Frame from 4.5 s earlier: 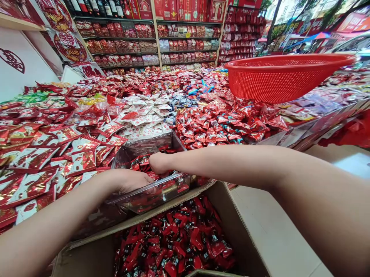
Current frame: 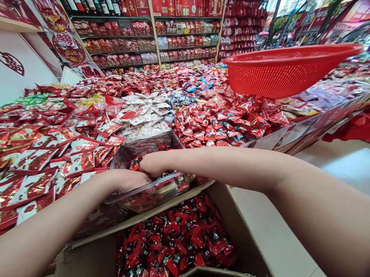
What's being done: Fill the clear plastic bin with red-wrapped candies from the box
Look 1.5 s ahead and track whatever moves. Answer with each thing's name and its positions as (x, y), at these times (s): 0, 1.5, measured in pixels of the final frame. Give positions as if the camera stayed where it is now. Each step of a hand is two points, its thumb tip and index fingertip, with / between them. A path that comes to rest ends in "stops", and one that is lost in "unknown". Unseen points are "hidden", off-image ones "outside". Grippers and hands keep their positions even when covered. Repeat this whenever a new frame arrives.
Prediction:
right hand: (150, 175)/(148, 175) (126, 153)/(124, 153)

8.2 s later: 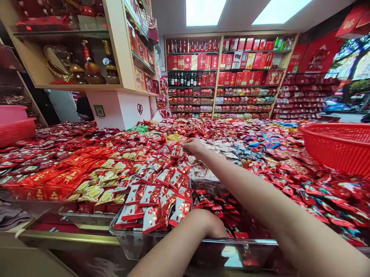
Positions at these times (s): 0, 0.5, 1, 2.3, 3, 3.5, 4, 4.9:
right hand: (183, 146)/(184, 146) (206, 169)/(203, 170) (231, 216)/(230, 221) (235, 227)/(233, 231) (243, 235)/(242, 238) (241, 194)/(237, 195) (229, 193)/(223, 192) unknown

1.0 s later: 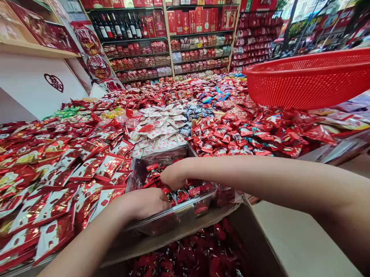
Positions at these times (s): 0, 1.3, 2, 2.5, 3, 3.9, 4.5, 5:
left hand: (168, 211)/(164, 222) (160, 223)/(164, 223) (160, 218)/(165, 219) (164, 223)/(166, 223) (165, 218)/(165, 224) (168, 221)/(167, 226) (164, 227)/(172, 220) (159, 225)/(172, 219)
right hand: (176, 188)/(177, 192) (183, 194)/(183, 198) (188, 200)/(188, 202) (182, 163)/(181, 165) (174, 165)/(171, 165) unknown

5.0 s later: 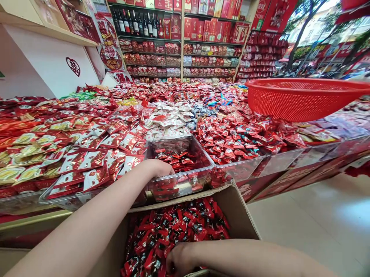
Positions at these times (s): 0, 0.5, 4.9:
handful of red-wrapped candies: (169, 260) (178, 225) (167, 160)
right hand: outside (188, 233)/(178, 224) (171, 169)/(165, 168)

